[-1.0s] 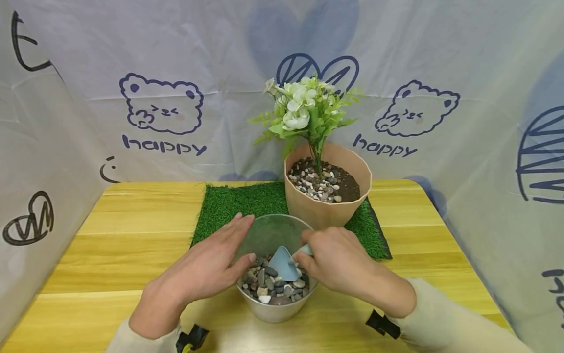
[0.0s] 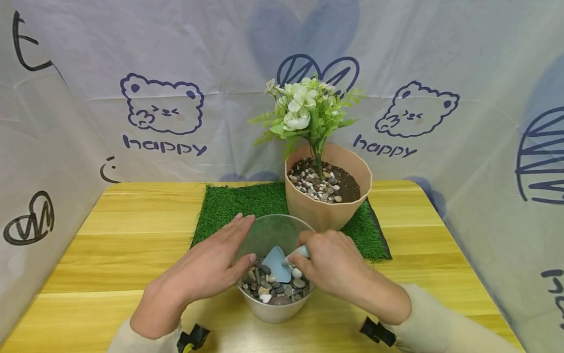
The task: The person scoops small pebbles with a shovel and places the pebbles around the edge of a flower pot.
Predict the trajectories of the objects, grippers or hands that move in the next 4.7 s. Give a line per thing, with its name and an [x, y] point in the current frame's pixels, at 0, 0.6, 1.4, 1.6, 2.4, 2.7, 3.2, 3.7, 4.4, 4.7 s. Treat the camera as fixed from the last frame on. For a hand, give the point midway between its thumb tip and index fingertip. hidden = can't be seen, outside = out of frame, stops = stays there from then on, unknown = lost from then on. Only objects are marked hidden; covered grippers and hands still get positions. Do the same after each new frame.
light blue garden shovel: [284, 263] [277, 265] [274, 271] [274, 272] [275, 271] [284, 273] [299, 268] [339, 215] [378, 173] [381, 173]
right hand: [293, 252] [290, 254] [291, 256] [289, 257] [302, 252] [315, 252] [335, 246] [377, 209] [397, 171] [398, 174]

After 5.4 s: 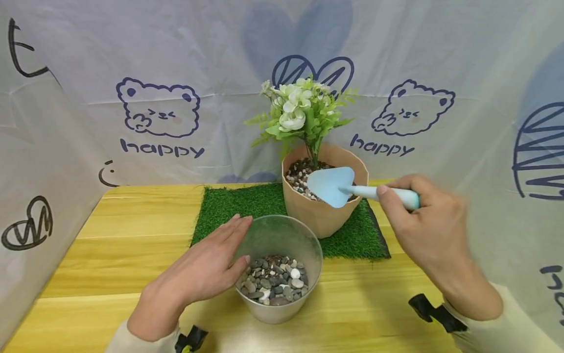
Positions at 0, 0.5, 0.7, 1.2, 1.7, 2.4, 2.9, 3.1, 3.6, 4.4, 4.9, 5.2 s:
light blue garden shovel: [343, 188] [297, 249] [290, 249] [283, 257] [290, 263] [287, 265] [277, 261] [274, 259] [274, 263] [273, 276] stops
right hand: [376, 189] [309, 244] [301, 249] [298, 257] [297, 249] [296, 250] [287, 249] [283, 248] [282, 249] [289, 258] [292, 258] [303, 255]

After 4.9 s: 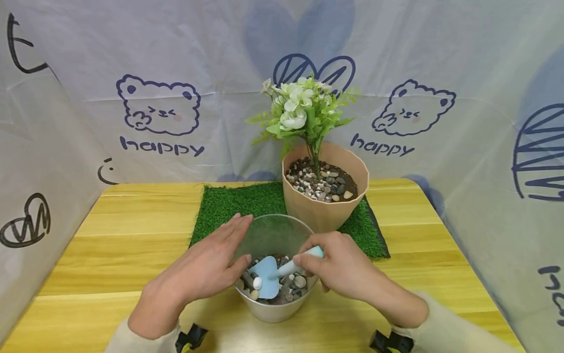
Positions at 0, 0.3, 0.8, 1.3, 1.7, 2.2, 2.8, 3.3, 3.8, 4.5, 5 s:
light blue garden shovel: [273, 275] [277, 275] [290, 276] [306, 259] [322, 228] [365, 176] [382, 170] [381, 164] [380, 170] [333, 203] [298, 244]
right hand: [293, 257] [303, 254] [324, 253] [341, 240] [360, 218] [396, 174] [404, 166] [399, 160] [395, 165] [371, 196] [312, 237]

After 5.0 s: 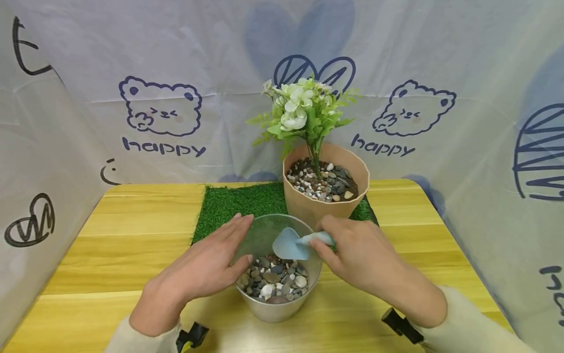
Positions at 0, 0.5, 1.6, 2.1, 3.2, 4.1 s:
light blue garden shovel: [298, 243] [290, 254] [277, 261] [273, 262] [268, 268] [272, 271]
right hand: [312, 236] [299, 248] [288, 249] [283, 249] [283, 248] [291, 249]

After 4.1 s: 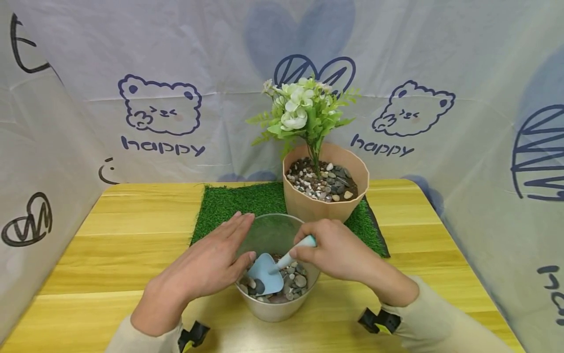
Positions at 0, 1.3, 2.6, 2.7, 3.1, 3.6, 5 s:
light blue garden shovel: [272, 271] [291, 273] [367, 187] [374, 182] [389, 174] [393, 171] [348, 185]
right hand: [291, 249] [323, 244] [405, 180] [410, 176] [417, 167] [420, 164] [383, 181]

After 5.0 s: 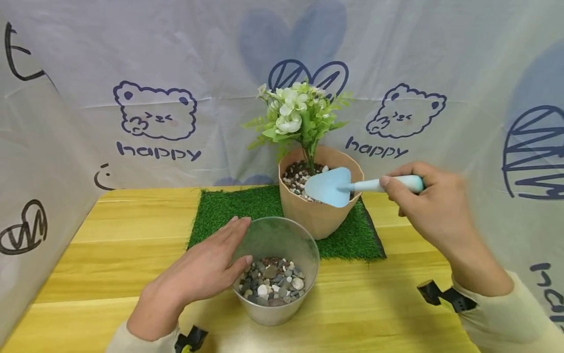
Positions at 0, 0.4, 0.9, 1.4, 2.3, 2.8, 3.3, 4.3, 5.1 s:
light blue garden shovel: [342, 187] [295, 237] [284, 250] [281, 263] [276, 270] [274, 276] [275, 281] [278, 278] [286, 276]
right hand: [377, 182] [315, 226] [296, 247] [292, 249] [288, 251] [284, 253] [290, 259] [304, 253] [320, 246]

